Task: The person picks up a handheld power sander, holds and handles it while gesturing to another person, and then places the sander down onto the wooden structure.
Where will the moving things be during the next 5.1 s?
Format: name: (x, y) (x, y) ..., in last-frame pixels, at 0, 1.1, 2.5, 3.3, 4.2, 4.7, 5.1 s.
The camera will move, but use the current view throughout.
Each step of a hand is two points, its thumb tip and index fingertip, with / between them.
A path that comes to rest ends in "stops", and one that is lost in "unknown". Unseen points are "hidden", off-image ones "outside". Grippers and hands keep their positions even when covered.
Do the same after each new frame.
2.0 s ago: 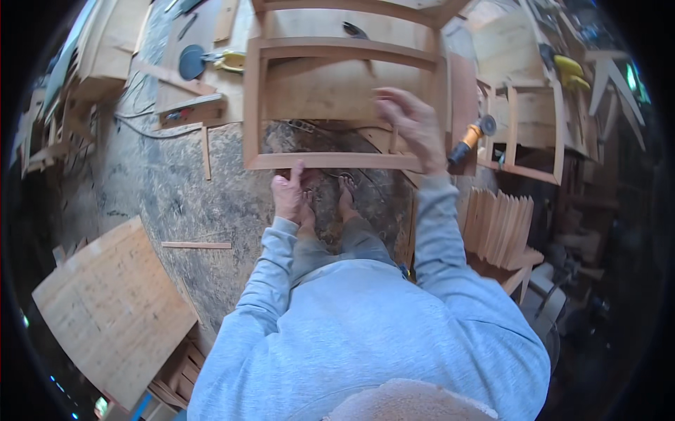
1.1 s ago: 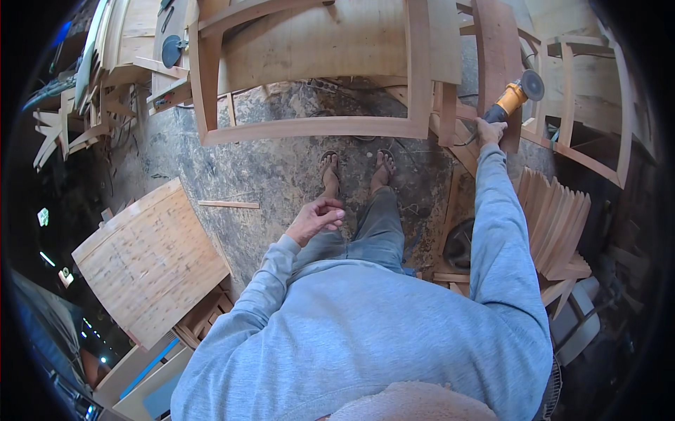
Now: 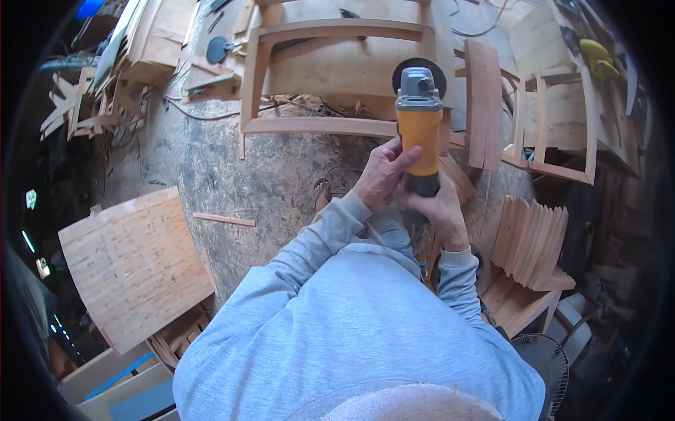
orange angle grinder sander: (419, 126) (282, 145) (279, 151) (330, 153) (438, 167) (425, 163) (375, 151)
left hand: (406, 146)/(426, 149) (303, 158)/(328, 151) (311, 174)/(318, 163) (360, 180)/(368, 170) (457, 201)/(455, 191) (446, 194)/(445, 186) (403, 181)/(405, 174)
right hand: (405, 211)/(404, 179) (310, 203)/(316, 179) (311, 205)/(320, 176) (351, 211)/(361, 176) (431, 224)/(444, 198) (421, 218)/(433, 195) (384, 207)/(394, 186)

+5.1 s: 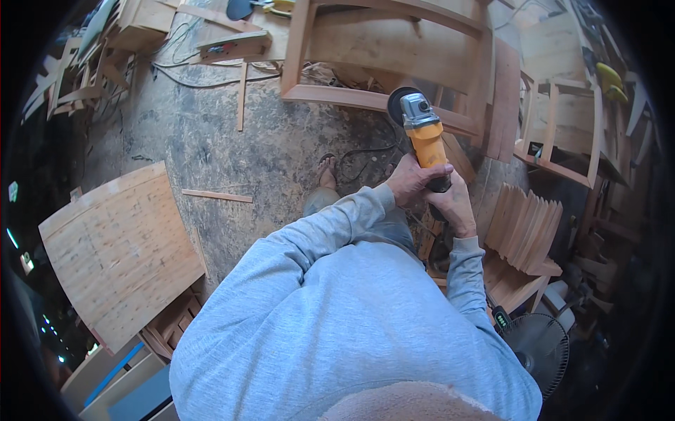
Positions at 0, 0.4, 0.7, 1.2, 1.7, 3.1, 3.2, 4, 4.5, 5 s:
orange angle grinder sander: (425, 137) (365, 122) (335, 118) (341, 124) (390, 133) (474, 160) (467, 156) (368, 122) (331, 117) (364, 127)
left hand: (447, 169)/(442, 160) (394, 149)/(393, 140) (366, 141)/(367, 133) (372, 149)/(373, 139) (421, 164)/(418, 154) (491, 192)/(484, 182) (485, 188)/(478, 178) (397, 148)/(396, 141) (361, 142)/(363, 133) (393, 156)/(391, 144)
right hand: (422, 191)/(430, 171) (378, 179)/(386, 148) (357, 174)/(363, 140) (357, 181)/(364, 144) (399, 191)/(409, 159) (463, 209)/(472, 188) (457, 206)/(467, 184) (381, 179)/(388, 149) (351, 175)/(357, 141) (376, 187)/(384, 152)

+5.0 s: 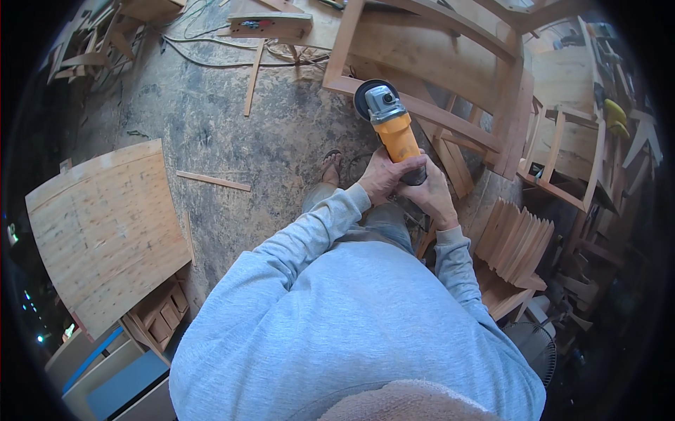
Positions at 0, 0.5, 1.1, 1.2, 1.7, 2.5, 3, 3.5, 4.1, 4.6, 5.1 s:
orange angle grinder sander: (393, 129) (445, 152) (493, 181) (498, 183) (481, 173) (402, 130) (355, 116) (370, 122) (421, 141) (470, 166) (491, 178)
left hand: (421, 162)/(416, 150) (467, 186)/(460, 175) (506, 213)/(499, 201) (509, 215)/(501, 204) unknown
right hand: (398, 189)/(408, 156) (438, 206)/(451, 177) (480, 225)/(489, 204) (483, 226)/(491, 206) (472, 220)/(481, 199) (408, 189)/(416, 158) (372, 179)/(377, 143) (382, 184)/(390, 146) (427, 196)/(435, 164) (466, 215)/(474, 186) (485, 224)/(492, 198)

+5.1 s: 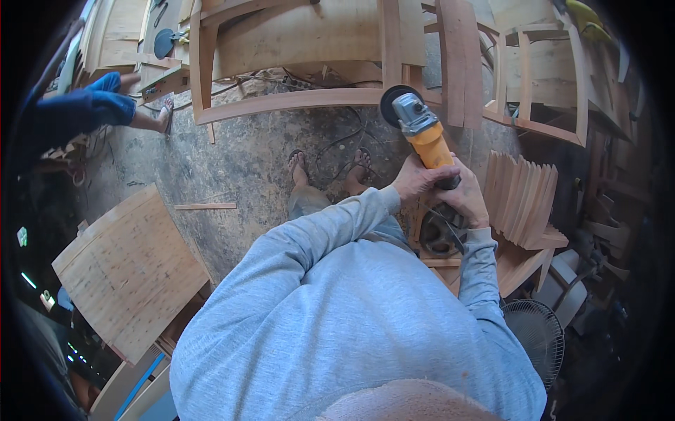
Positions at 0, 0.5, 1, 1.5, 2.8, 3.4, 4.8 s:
orange angle grinder sander: (425, 137) (412, 129) (347, 120) (288, 117) (358, 131) (439, 139) (221, 61)
left hand: (454, 170)/(450, 156) (442, 161)/(439, 147) (378, 146)/(379, 132) (313, 140)/(320, 127) (391, 161)/(388, 144) (454, 180)/(453, 169) (213, 97)/(221, 91)
right hand: (432, 193)/(438, 159) (422, 186)/(426, 154) (365, 177)/(367, 140) (310, 170)/(311, 133) (376, 188)/(378, 152) (427, 199)/(436, 171) (199, 116)/(219, 103)

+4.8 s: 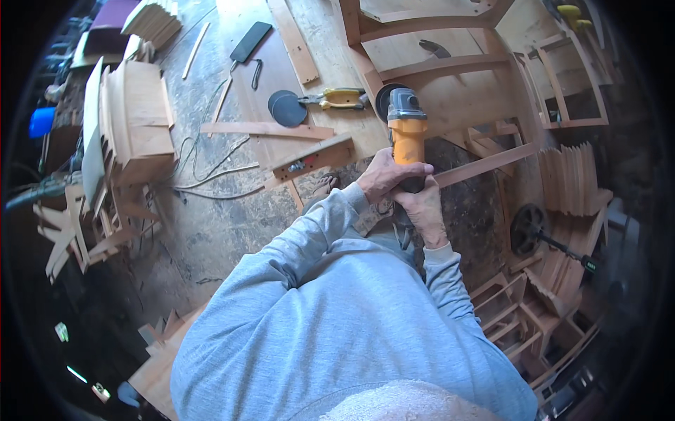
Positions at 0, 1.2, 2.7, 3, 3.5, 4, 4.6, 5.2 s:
orange angle grinder sander: (407, 132) (387, 126) (418, 240) (414, 226) (396, 174) (378, 120) (390, 155) (411, 224)
left hand: (427, 169)/(420, 162) (394, 161)/(390, 156) (413, 274)/(414, 264) (413, 264)/(411, 254) (399, 213)/(399, 204) (388, 155)/(385, 151) (398, 192)/(395, 185) (412, 262)/(414, 251)
right hand: (391, 190)/(401, 175) (357, 176)/(372, 172) (382, 276)/(394, 267) (382, 265)/(392, 259) (364, 222)/(380, 214) (353, 174)/(369, 164) (363, 205)/(378, 193) (382, 266)/(393, 255)

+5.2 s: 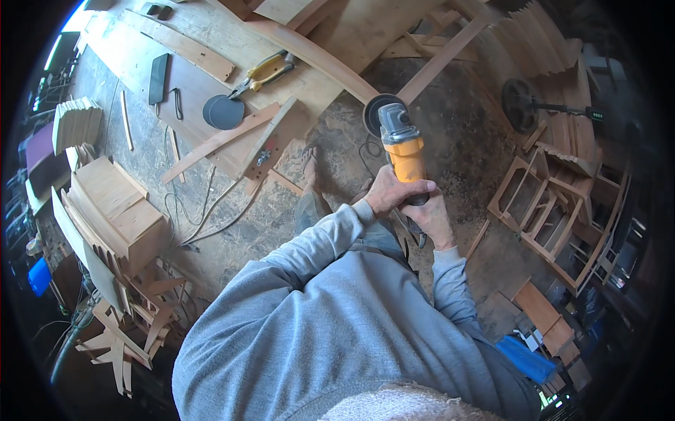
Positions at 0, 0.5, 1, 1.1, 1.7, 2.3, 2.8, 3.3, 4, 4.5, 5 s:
orange angle grinder sander: (404, 151) (426, 164) (404, 146) (397, 140) (351, 97) (336, 71) (355, 94) (332, 77) (340, 93) (376, 130) (416, 167)
left hand: (426, 187)/(422, 175) (448, 203)/(440, 192) (427, 184)/(421, 171) (421, 179)/(415, 165) (379, 129)/(374, 119) (364, 100)/(359, 95) (381, 127)/(376, 119) (358, 101)/(354, 98) (367, 118)/(363, 113) (404, 163)/(399, 152) (437, 201)/(432, 190)
right hand: (399, 206)/(404, 189) (417, 217)/(424, 205) (396, 203)/(405, 181) (391, 197)/(399, 174) (352, 157)/(360, 139) (337, 134)/(347, 117) (350, 157)/(360, 143) (333, 142)/(347, 125) (344, 158)/(354, 139) (376, 191)/(384, 172) (408, 220)/(416, 199)

